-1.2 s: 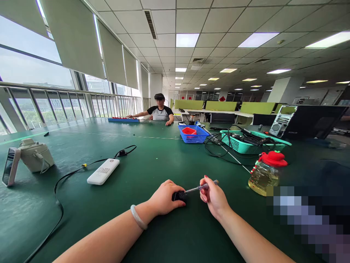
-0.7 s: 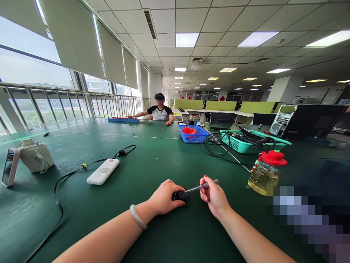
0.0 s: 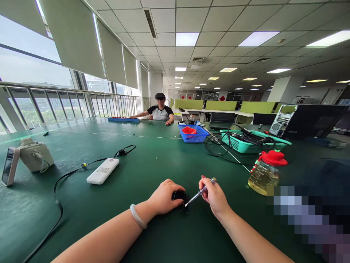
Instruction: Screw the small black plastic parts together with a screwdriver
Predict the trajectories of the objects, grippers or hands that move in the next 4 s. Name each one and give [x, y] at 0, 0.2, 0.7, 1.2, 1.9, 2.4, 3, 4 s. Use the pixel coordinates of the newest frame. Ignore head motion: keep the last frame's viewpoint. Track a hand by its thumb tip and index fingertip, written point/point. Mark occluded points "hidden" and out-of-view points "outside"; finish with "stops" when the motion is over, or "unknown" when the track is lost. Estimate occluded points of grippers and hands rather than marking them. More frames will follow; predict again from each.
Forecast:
slim silver screwdriver: [201, 192] [205, 192] [199, 203] [201, 193] [194, 198] [200, 190] [193, 208] [204, 186]
black plastic housing: [179, 195] [178, 193] [178, 193] [179, 193] [179, 193] [179, 193] [179, 193] [179, 186]
small black plastic insert with metal contacts: [184, 209] [191, 203] stops
left hand: [182, 203]/[186, 192] [182, 199]/[184, 189] [181, 201]/[184, 187] [182, 201]/[184, 188] [182, 201]/[184, 188] [182, 201]/[184, 188] [182, 201]/[184, 188] [179, 188]/[184, 180]
right hand: [201, 175]/[202, 190] [205, 175]/[207, 190] [191, 198]/[194, 208] [196, 184]/[197, 197] [187, 192]/[189, 202] [195, 181]/[197, 192] [188, 204]/[188, 211] [206, 175]/[202, 187]

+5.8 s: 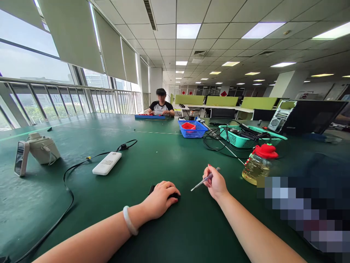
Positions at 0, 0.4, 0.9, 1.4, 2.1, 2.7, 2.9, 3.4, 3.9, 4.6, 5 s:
slim silver screwdriver: [206, 179] [205, 179] [205, 178] [203, 178] [203, 178] [203, 178] [203, 178] [203, 179] [198, 172] [194, 183] [187, 198]
black plastic housing: [168, 194] [117, 180] [101, 175] [101, 177] [94, 183] [103, 180] [105, 179] [106, 180] [159, 184] [175, 181] [176, 182]
small black plastic insert with metal contacts: [177, 197] [122, 180] [107, 179] [107, 180] [107, 180] [109, 180] [109, 180] [112, 180] [163, 186] [179, 183] [181, 183]
left hand: [177, 199]/[180, 197] [123, 181]/[126, 179] [103, 171]/[105, 168] [104, 173]/[107, 170] [95, 184]/[98, 176] unknown
right hand: [207, 164]/[208, 176] [207, 164]/[207, 176] [207, 164]/[206, 175] [206, 164]/[206, 176] [205, 164]/[205, 176] [205, 165]/[205, 176] [205, 165]/[205, 176] [205, 165]/[204, 176] [202, 164]/[199, 170] [189, 183]/[189, 187] [181, 197]/[185, 201]

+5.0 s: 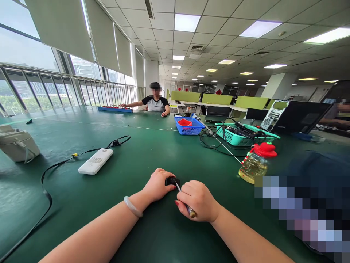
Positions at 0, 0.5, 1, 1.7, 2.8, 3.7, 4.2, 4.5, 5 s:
slim silver screwdriver: [185, 200] [183, 204] [177, 210] [176, 211] [180, 208] [179, 207] [180, 204] stops
right hand: [178, 200]/[182, 204] [176, 204]/[182, 207] [170, 215]/[176, 213] [169, 216]/[176, 213] [174, 209]/[180, 211] [173, 204]/[179, 208] [173, 202]/[180, 206] [174, 201]/[181, 206] [175, 199]/[182, 205]

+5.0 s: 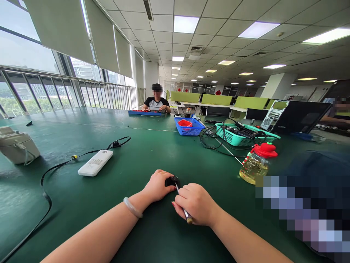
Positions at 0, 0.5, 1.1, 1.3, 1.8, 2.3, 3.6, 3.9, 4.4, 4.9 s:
slim silver screwdriver: [183, 205] [183, 205] [191, 194] [195, 184] [195, 176] stops
right hand: [175, 201]/[182, 206] [175, 201]/[183, 207] [183, 188]/[188, 199] [188, 175]/[193, 190] [192, 167]/[195, 175] [193, 167]/[196, 176] [192, 167]/[194, 176] [194, 166]/[196, 175] stops

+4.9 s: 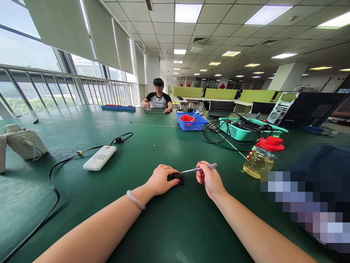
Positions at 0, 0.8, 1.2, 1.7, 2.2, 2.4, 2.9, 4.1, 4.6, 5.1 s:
slim silver screwdriver: [199, 169] [198, 169] [185, 156] [184, 158] [187, 161] [187, 161] [186, 162] stops
right hand: [197, 162]/[198, 168] [196, 168]/[198, 170] [180, 153]/[184, 152] [183, 150]/[188, 143] [189, 151]/[195, 148] [189, 152]/[195, 148] [187, 153]/[193, 149] stops

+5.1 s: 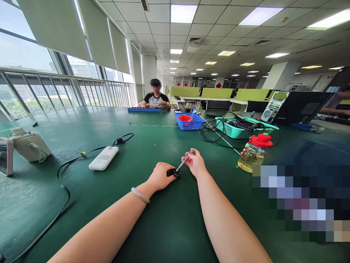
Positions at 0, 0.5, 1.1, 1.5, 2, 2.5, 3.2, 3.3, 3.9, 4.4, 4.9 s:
slim silver screwdriver: [184, 161] [184, 160] [176, 154] [179, 156] [183, 155] [179, 154] [177, 155] [175, 156] [172, 157] [167, 158] [164, 160]
black plastic housing: [171, 172] [171, 170] [169, 168] [168, 168] [168, 168] [168, 168] [169, 168] [169, 168] [168, 168] [166, 168] [165, 169]
small black plastic insert with metal contacts: [178, 175] [178, 183] stops
left hand: [176, 175]/[177, 171] [172, 173]/[174, 165] [169, 172]/[170, 163] [168, 173]/[170, 163] [167, 172]/[171, 163] [167, 172]/[171, 163] [170, 173]/[171, 163] [170, 173]/[170, 163] [169, 173]/[169, 165] [168, 172]/[169, 167] [166, 171]/[168, 169]
right hand: [187, 152]/[191, 150] [187, 150]/[191, 147] [170, 154]/[175, 148] [179, 150]/[182, 145] [185, 148]/[188, 145] [180, 149]/[180, 144] [178, 149]/[178, 142] [175, 151]/[172, 144] [171, 154]/[166, 149] [167, 158]/[161, 153] [164, 160]/[156, 156]

